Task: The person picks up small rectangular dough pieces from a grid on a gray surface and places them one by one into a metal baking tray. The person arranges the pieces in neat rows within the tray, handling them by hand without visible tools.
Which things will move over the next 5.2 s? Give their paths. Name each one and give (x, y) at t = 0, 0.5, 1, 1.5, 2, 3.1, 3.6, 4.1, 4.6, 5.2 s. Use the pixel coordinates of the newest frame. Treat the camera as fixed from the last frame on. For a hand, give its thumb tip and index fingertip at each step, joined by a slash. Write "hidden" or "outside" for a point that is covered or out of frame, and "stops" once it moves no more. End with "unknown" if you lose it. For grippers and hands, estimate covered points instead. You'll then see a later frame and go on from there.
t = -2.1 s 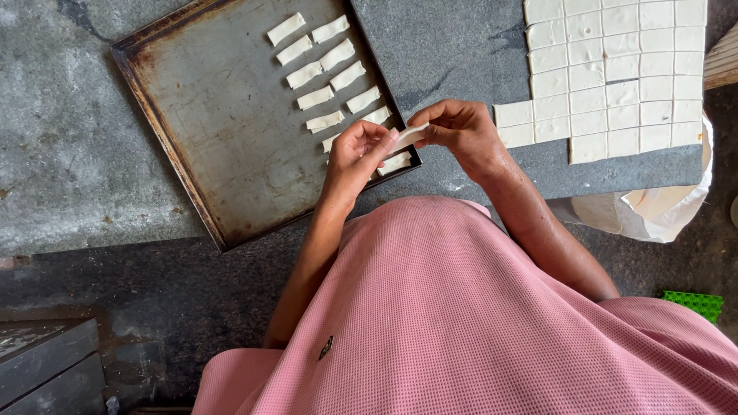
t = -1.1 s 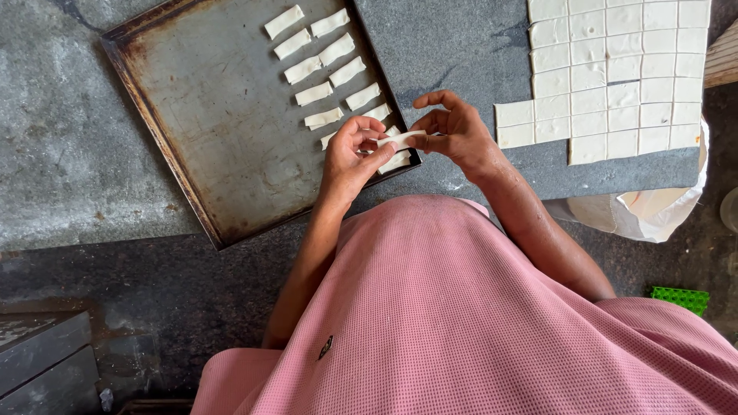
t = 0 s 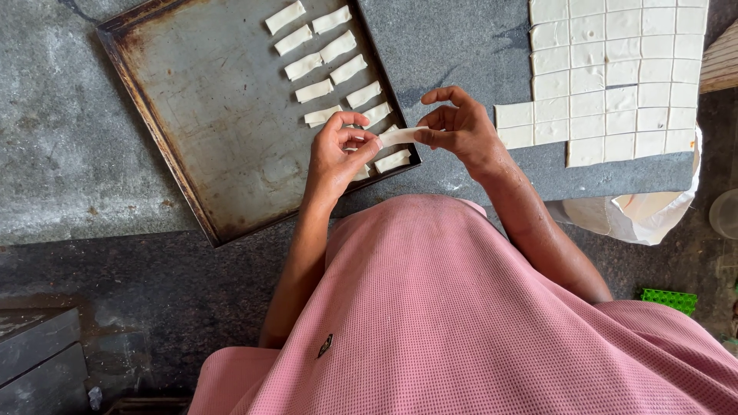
rectangular dough piece: (401, 136) (409, 135) (408, 136) (364, 119) (348, 9) (333, 14) stops
rectangular dough piece: (513, 114) (513, 114) (513, 114) (513, 114) (513, 114) (513, 114) (513, 114) (484, 159) (497, 154) (382, 171)
left hand: (380, 142)/(366, 125) (376, 134)/(369, 124) (404, 147)/(391, 118) (373, 122)/(364, 110) (349, 13)/(340, 3) (297, 44)/(292, 40) (308, 109)/(305, 104) (343, 134)/(338, 127) (348, 139)/(343, 131) (415, 158)/(408, 137)
right hand: (417, 134)/(425, 101) (417, 134)/(423, 103) (422, 134)/(422, 103) (458, 95)/(466, 81) (446, 129)/(454, 111) (533, 148)/(535, 131) (532, 143)/(536, 135) (531, 143)/(534, 137) (529, 149)/(539, 138) (458, 143)/(457, 125)

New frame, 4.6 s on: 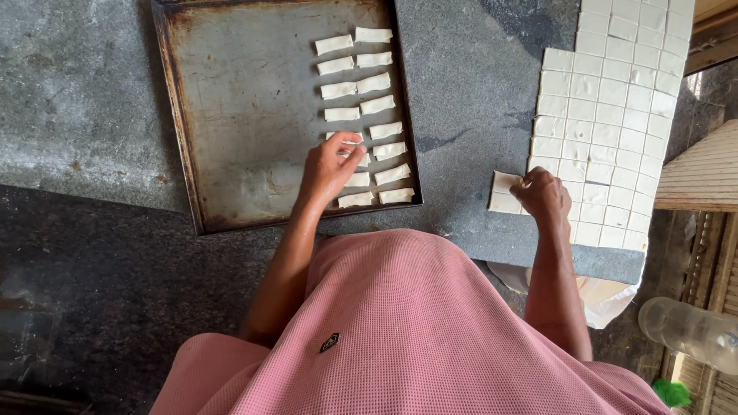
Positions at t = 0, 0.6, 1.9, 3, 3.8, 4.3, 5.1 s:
rectangular dough piece: (507, 183) (433, 170) (367, 85) outside outside stops
left hand: (363, 149)/(358, 141) (423, 177)/(417, 158) (360, 117)/(346, 103) outside (351, 52)/(358, 31) (351, 68)/(362, 60) (382, 172)/(380, 162)
right hand: (515, 190)/(524, 183) (464, 171)/(465, 155) (460, 169)/(486, 143) (450, 188)/(466, 145) (446, 187)/(462, 142) (475, 192)/(485, 168) (508, 209)/(514, 204)

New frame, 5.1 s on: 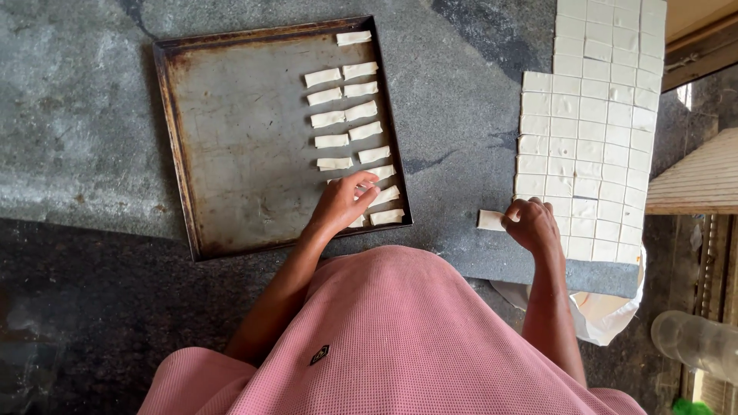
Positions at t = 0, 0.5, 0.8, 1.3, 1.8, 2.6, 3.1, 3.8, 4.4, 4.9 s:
rectangular dough piece: (494, 220) (423, 192) (418, 189) (423, 188) (353, 158) (299, 44) (282, 67) (351, 32) stops
rectangular dough piece: (524, 219) (524, 219) (524, 219) (524, 219) (524, 219) (524, 219) (524, 219) (524, 219) (508, 197) (466, 173)
left hand: (378, 190)/(376, 181) (417, 196)/(413, 186) (409, 190)/(409, 184) (411, 190)/(407, 189) (354, 158)/(343, 149) (285, 37)/(277, 34) (270, 68)/(258, 59) (371, 177)/(372, 169) (450, 196)/(450, 193) (470, 180)/(470, 179)
right hand: (504, 221)/(510, 215) (442, 190)/(437, 182) (434, 191)/(430, 184) (434, 187)/(433, 188) (444, 179)/(453, 171) (466, 190)/(472, 175) (465, 190)/(467, 176) (499, 206)/(508, 200) (519, 197)/(518, 193) (491, 195)/(488, 176)

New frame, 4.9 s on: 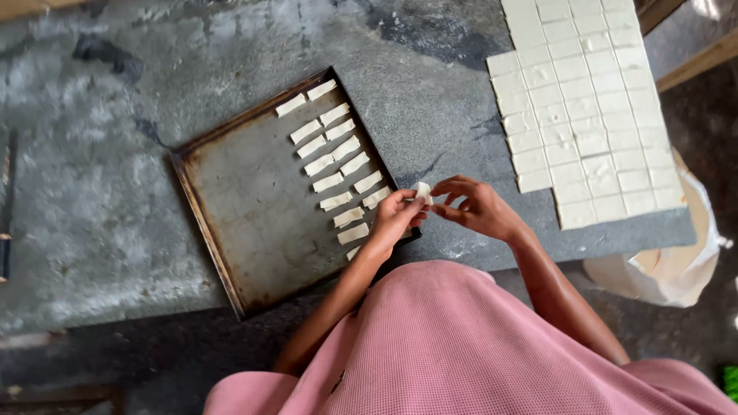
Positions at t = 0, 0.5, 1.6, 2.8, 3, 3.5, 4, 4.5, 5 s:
rectangular dough piece: (422, 193) (469, 188) stops
rectangular dough piece: hidden outside outside (310, 109) stops
left hand: (421, 198)/(425, 197) (432, 170)/(427, 164) outside (286, 107)/(271, 99) (250, 125)/(233, 127) (334, 229)/(314, 218) (358, 238)/(334, 210) (364, 234)/(330, 195) (354, 218)/(315, 194)
right hand: (435, 208)/(430, 191) (510, 137)/(510, 132) unknown

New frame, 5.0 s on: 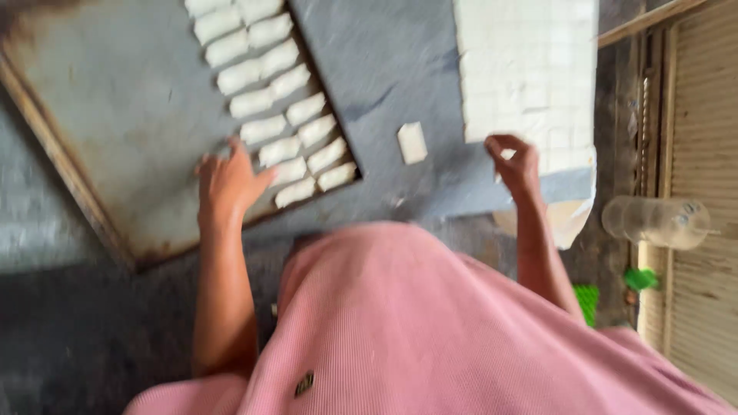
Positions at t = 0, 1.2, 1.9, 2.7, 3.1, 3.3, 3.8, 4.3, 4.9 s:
rectangular dough piece: (480, 130) (503, 137) (470, 166) (407, 135) (379, 140) stops
rectangular dough piece: (479, 112) (479, 112) (479, 112) (479, 112) (485, 127) (472, 125) (413, 148) (389, 175) (233, 217)
left hand: (280, 177)/(230, 141) (513, 140)/(497, 125) (452, 166)/(452, 165) (393, 129)/(390, 112) (397, 156)/(390, 151) (414, 147)/(407, 143) (409, 146)/(414, 132) (381, 160)/(382, 157) (261, 197)/(243, 183)
right hand: (490, 148)/(493, 143) (567, 147)/(561, 141) (484, 157)/(471, 156) (486, 135)/(490, 129) (480, 129)/(483, 125) (482, 122)/(477, 121) (434, 148)/(432, 132) (409, 157)/(403, 154) (401, 162)/(393, 159)

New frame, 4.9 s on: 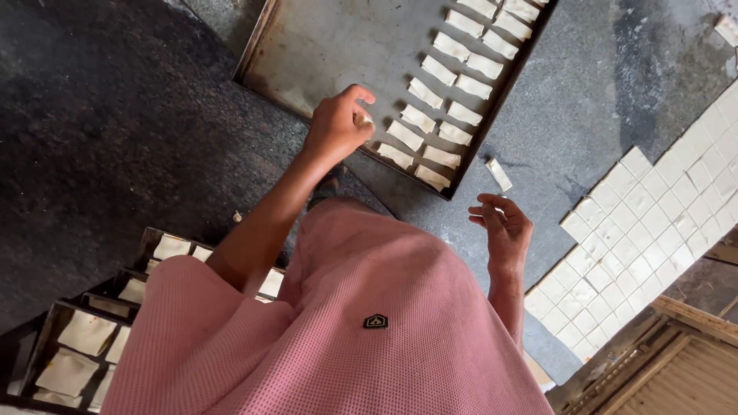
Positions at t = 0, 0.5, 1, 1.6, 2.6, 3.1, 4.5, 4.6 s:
rectangular dough piece: (501, 213) (501, 213) (501, 213) (501, 213) (501, 213) hidden (503, 184) (495, 179)
rectangular dough piece: (499, 175) (499, 175) (499, 175) (499, 175) (486, 165) (394, 116) (388, 104) (388, 104)
rectangular dough piece: (363, 120) (379, 143) (388, 152) (403, 135) stops
left hand: (371, 123)/(371, 100) (366, 135)/(374, 114) (375, 146)/(378, 128) (385, 131)/(398, 103) (464, 168)/(459, 146) (400, 121)/(392, 114) (482, 190)/(478, 157) (491, 191)/(488, 169)
right hand: (486, 204)/(481, 196) (477, 197)/(474, 188) (473, 191)/(472, 183) (548, 200)/(548, 190) (482, 176)/(494, 171) (477, 186)/(479, 182) (515, 192)/(516, 180) (507, 189)/(506, 175)

